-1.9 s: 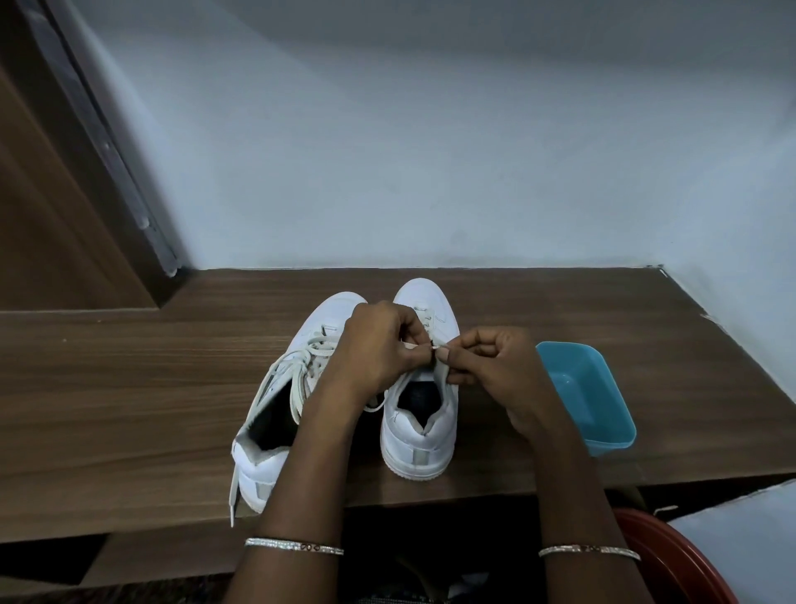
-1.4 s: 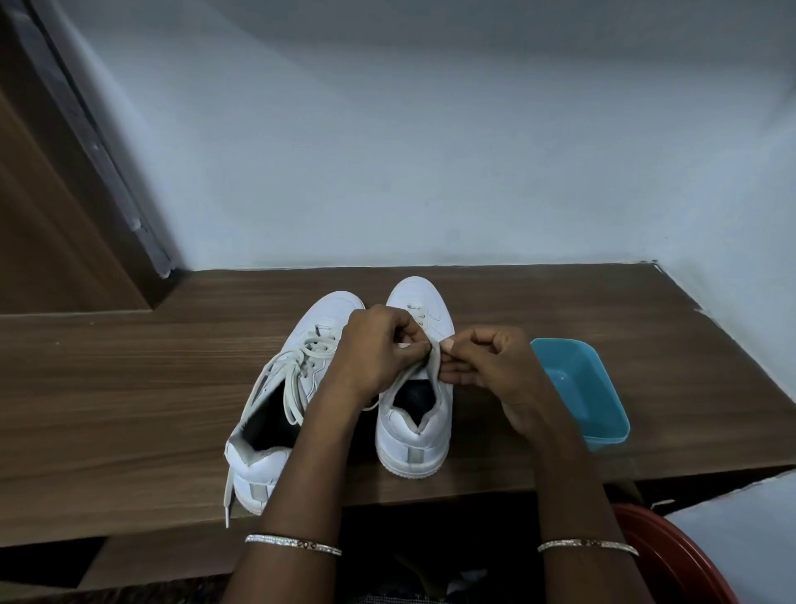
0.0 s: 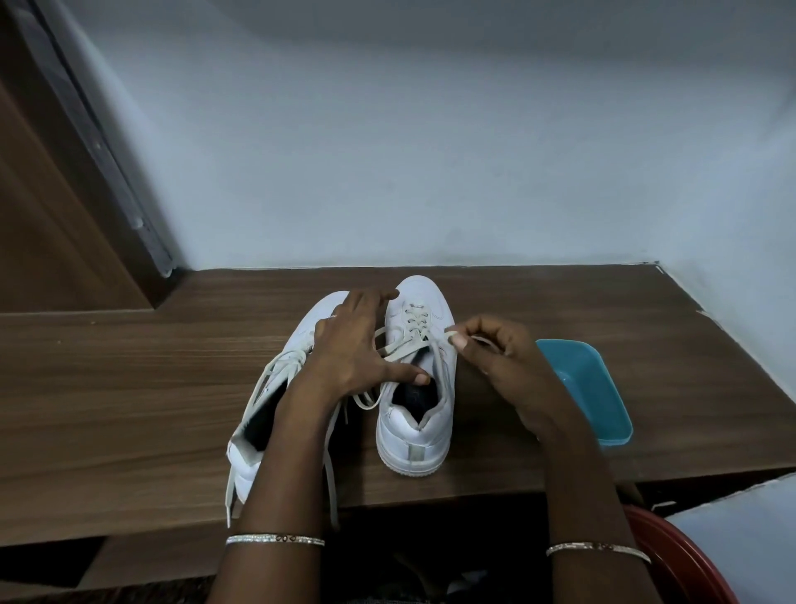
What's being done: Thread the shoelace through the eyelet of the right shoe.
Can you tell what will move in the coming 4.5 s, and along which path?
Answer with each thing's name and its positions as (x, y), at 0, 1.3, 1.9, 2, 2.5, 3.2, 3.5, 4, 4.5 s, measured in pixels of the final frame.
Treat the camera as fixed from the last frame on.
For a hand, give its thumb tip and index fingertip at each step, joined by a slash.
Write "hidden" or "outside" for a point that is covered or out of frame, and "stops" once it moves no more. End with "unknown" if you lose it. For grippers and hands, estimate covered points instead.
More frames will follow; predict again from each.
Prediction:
white shoelace: (425, 340) (447, 340) (425, 345) (426, 345) (424, 343) (422, 341) stops
left hand: (433, 377)/(397, 295) (432, 369)/(421, 315) (418, 384)/(408, 324) (415, 384)/(408, 325) (392, 345)/(395, 340) (392, 334)/(385, 347) (409, 336)/(406, 335) (418, 339)/(410, 338) (402, 310)/(398, 345)
right hand: (454, 337)/(450, 343) (543, 315)/(551, 333) (434, 346)/(437, 345) (437, 346)/(443, 350) (473, 346)/(479, 360) (469, 341)/(481, 360) (445, 348)/(439, 341) (451, 345)/(457, 352) (464, 321)/(466, 354)

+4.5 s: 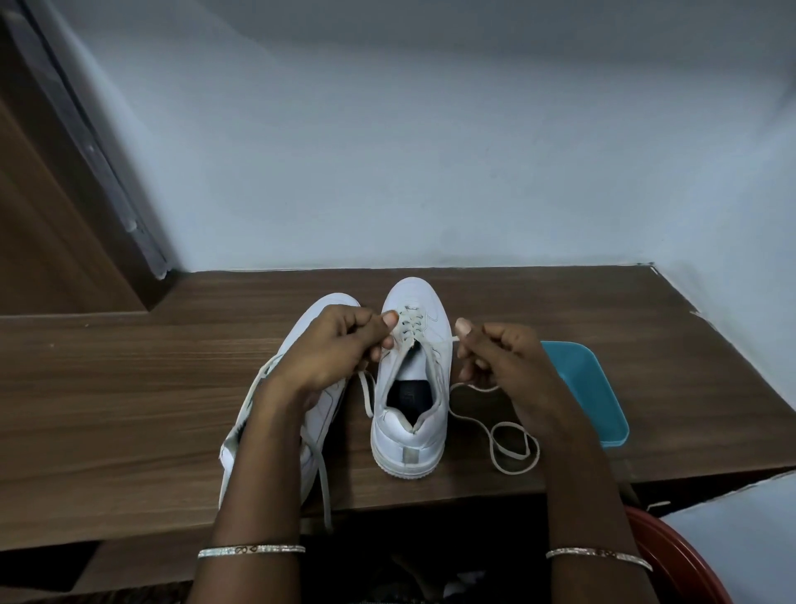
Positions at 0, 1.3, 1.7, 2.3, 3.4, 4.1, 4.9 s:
white shoelace: (417, 339) (401, 335) (401, 340) (389, 346) (421, 317) (405, 328) (421, 331)
left hand: (396, 313)/(392, 348) (388, 258)/(385, 342) (397, 294)/(405, 327) (395, 298)/(402, 324) (408, 320)/(407, 337) (395, 310)/(404, 347) (401, 304)/(405, 332)
right hand: (458, 324)/(460, 356) (408, 302)/(391, 326) (408, 336)/(412, 338) (379, 361)/(388, 363) (494, 285)/(482, 272) (404, 335)/(399, 326) (457, 304)/(449, 318)

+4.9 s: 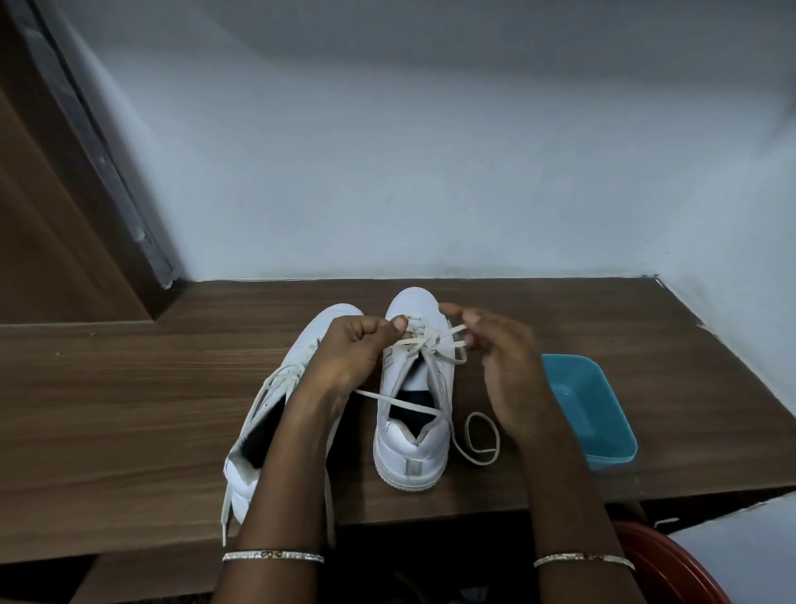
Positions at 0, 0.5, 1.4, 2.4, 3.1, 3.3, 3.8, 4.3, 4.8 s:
left hand: (406, 317)/(411, 345) (362, 290)/(357, 313) (409, 343)/(410, 342) (403, 305)/(418, 331) (418, 333)/(413, 332) (420, 332)/(423, 334) (424, 338)/(428, 325) (415, 331)/(411, 332) (417, 334)/(410, 338)
right hand: (463, 316)/(454, 331) (531, 321)/(546, 335) (469, 352)/(472, 359) (453, 334)/(442, 355) (440, 319)/(423, 324) (435, 326)/(419, 323) (428, 336)/(428, 332) (425, 326)/(419, 332) (425, 325)/(415, 328)

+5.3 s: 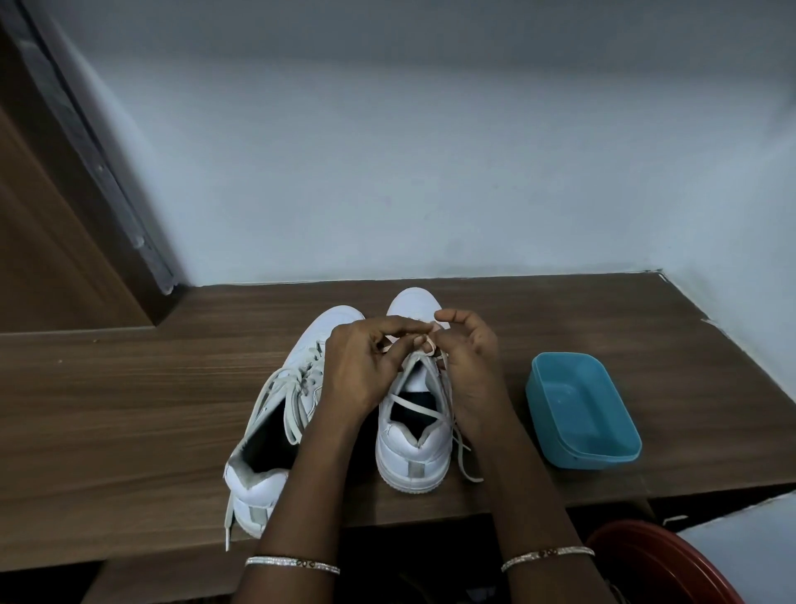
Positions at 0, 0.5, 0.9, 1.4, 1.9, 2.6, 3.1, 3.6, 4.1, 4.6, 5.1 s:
left hand: (421, 333)/(428, 324) (410, 327)/(410, 336) (412, 331)/(414, 352) (406, 342)/(416, 344) (400, 330)/(409, 308) (396, 302)/(406, 304) (408, 298)/(423, 287) (409, 301)/(425, 286) (425, 318)/(422, 318) (422, 318)/(422, 315) (418, 328)/(422, 317)
right hand: (429, 330)/(432, 318) (420, 345)/(423, 334) (434, 347)/(436, 329) (425, 339)/(429, 337) (418, 343)/(422, 342) (460, 311)/(436, 319) (458, 297)/(430, 290) (437, 312)/(441, 305) (422, 318)/(422, 311) (429, 317)/(418, 315) (431, 309)/(423, 313)

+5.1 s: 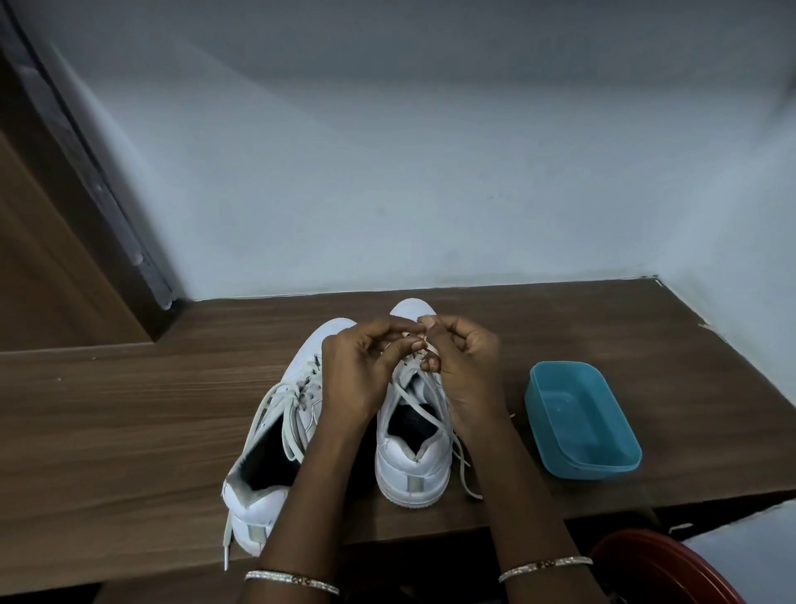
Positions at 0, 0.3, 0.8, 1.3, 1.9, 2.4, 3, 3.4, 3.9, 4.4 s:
left hand: (414, 341)/(419, 329) (411, 341)/(423, 329) (411, 334)/(419, 353) (411, 333)/(421, 344) (375, 341)/(368, 333) (352, 346)/(348, 331) (372, 334)/(363, 332) (390, 347)/(393, 347) (381, 343)/(388, 346) (403, 359)/(431, 336)
right hand: (427, 321)/(419, 325) (430, 323)/(428, 316) (424, 342)/(422, 326) (417, 343)/(428, 345) (465, 341)/(447, 339) (477, 365)/(462, 362) (472, 357)/(472, 381) (442, 360)/(442, 380) (446, 362)/(454, 397) (438, 380)/(438, 370)

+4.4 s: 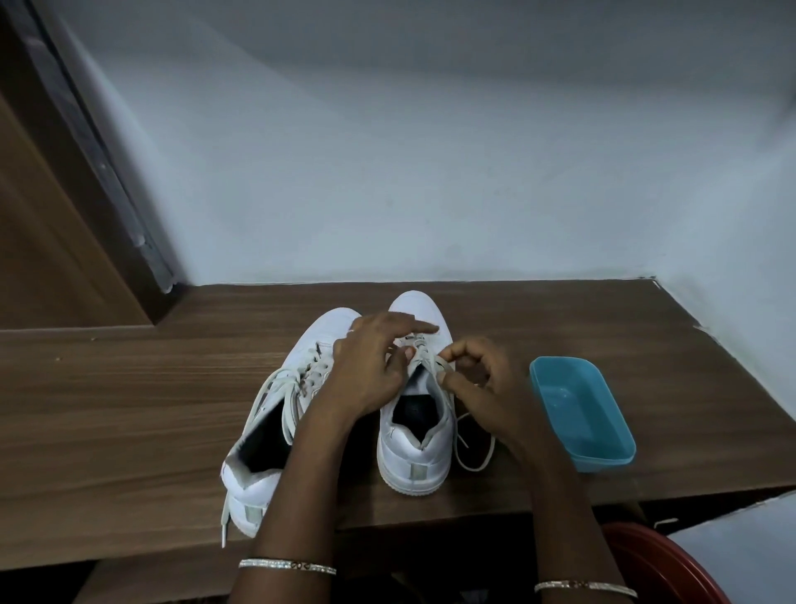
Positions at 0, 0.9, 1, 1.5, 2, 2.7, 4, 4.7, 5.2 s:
white sneaker: (417, 394) (418, 394) (417, 394) (418, 393) (417, 391) (419, 394) (417, 401) (415, 409) (413, 369)
white sneaker: (281, 411) (281, 411) (281, 411) (281, 411) (281, 411) (316, 430) (282, 452) (291, 436) (326, 378)
white shoelace: (425, 356) (439, 361) (442, 359) (443, 361) (424, 356) (419, 349) stops
left hand: (407, 349)/(435, 327) (431, 370)/(438, 346) (435, 367)/(438, 351) (431, 335)/(430, 343) (363, 343)/(389, 332) (384, 347)/(373, 322) (258, 508)/(255, 460) (276, 522)/(268, 457) (345, 431)/(342, 395)
right hand: (440, 371)/(441, 361) (482, 329)/(485, 324) (468, 343)/(472, 325) (459, 365)/(453, 386) (456, 370)/(448, 354) (437, 410)/(445, 405) (340, 529)/(354, 480) (397, 498)/(402, 420) (399, 418)/(400, 405)

